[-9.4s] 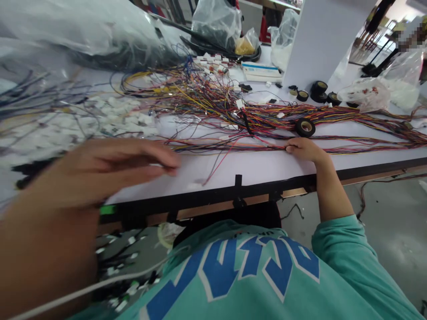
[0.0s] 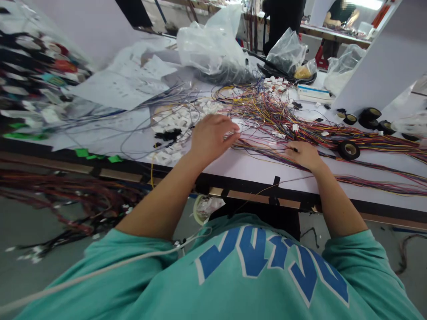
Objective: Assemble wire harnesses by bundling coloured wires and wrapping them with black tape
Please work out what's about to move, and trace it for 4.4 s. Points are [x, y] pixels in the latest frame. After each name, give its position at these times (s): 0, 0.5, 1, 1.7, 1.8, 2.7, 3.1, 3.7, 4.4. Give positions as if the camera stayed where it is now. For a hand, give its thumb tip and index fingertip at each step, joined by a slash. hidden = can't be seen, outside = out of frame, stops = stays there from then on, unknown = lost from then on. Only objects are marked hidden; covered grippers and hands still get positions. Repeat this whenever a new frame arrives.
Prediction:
multicoloured wire harness with white connectors: [287, 158] [289, 161] [289, 164] [289, 165] [289, 165] [283, 165] [285, 165] stops
left hand: [238, 134]/[239, 132] [267, 154]/[268, 150] [254, 156]/[252, 159] [246, 148]/[238, 150] [246, 151]/[240, 151] [233, 149]/[235, 148] [233, 149]/[234, 151] [238, 155]/[228, 158] [257, 157]/[259, 155]
right hand: [286, 151]/[286, 156] [286, 148]/[287, 154] [286, 147]/[287, 153] [283, 155]/[280, 152] [284, 155]/[281, 151] [280, 168]/[277, 165] [288, 159]/[282, 158] [289, 157]/[290, 162] [289, 154]/[293, 157]

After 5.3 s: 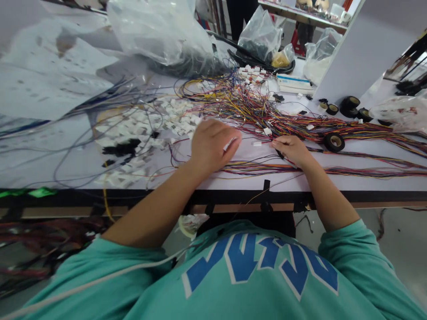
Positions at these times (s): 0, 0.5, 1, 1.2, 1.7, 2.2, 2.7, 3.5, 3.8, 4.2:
multicoloured wire harness with white connectors: [279, 166] [282, 167] [280, 157] [281, 156] [282, 157] [281, 154] [280, 157] stops
left hand: [241, 141]/[244, 138] [247, 169]/[245, 167] [237, 150]/[238, 147] [236, 147]/[235, 142] [228, 143]/[231, 140] [219, 139]/[222, 139] [219, 150]/[211, 132] [192, 125]/[203, 119] [191, 125]/[204, 120] [231, 143]/[230, 140]
right hand: [270, 143]/[269, 151] [281, 140]/[281, 145] [285, 186]/[281, 185] [270, 197]/[267, 198] [283, 193]/[269, 181] [302, 178]/[291, 177] [302, 166]/[299, 165] [302, 154]/[306, 153] [302, 152]/[305, 152] [294, 154]/[296, 152]

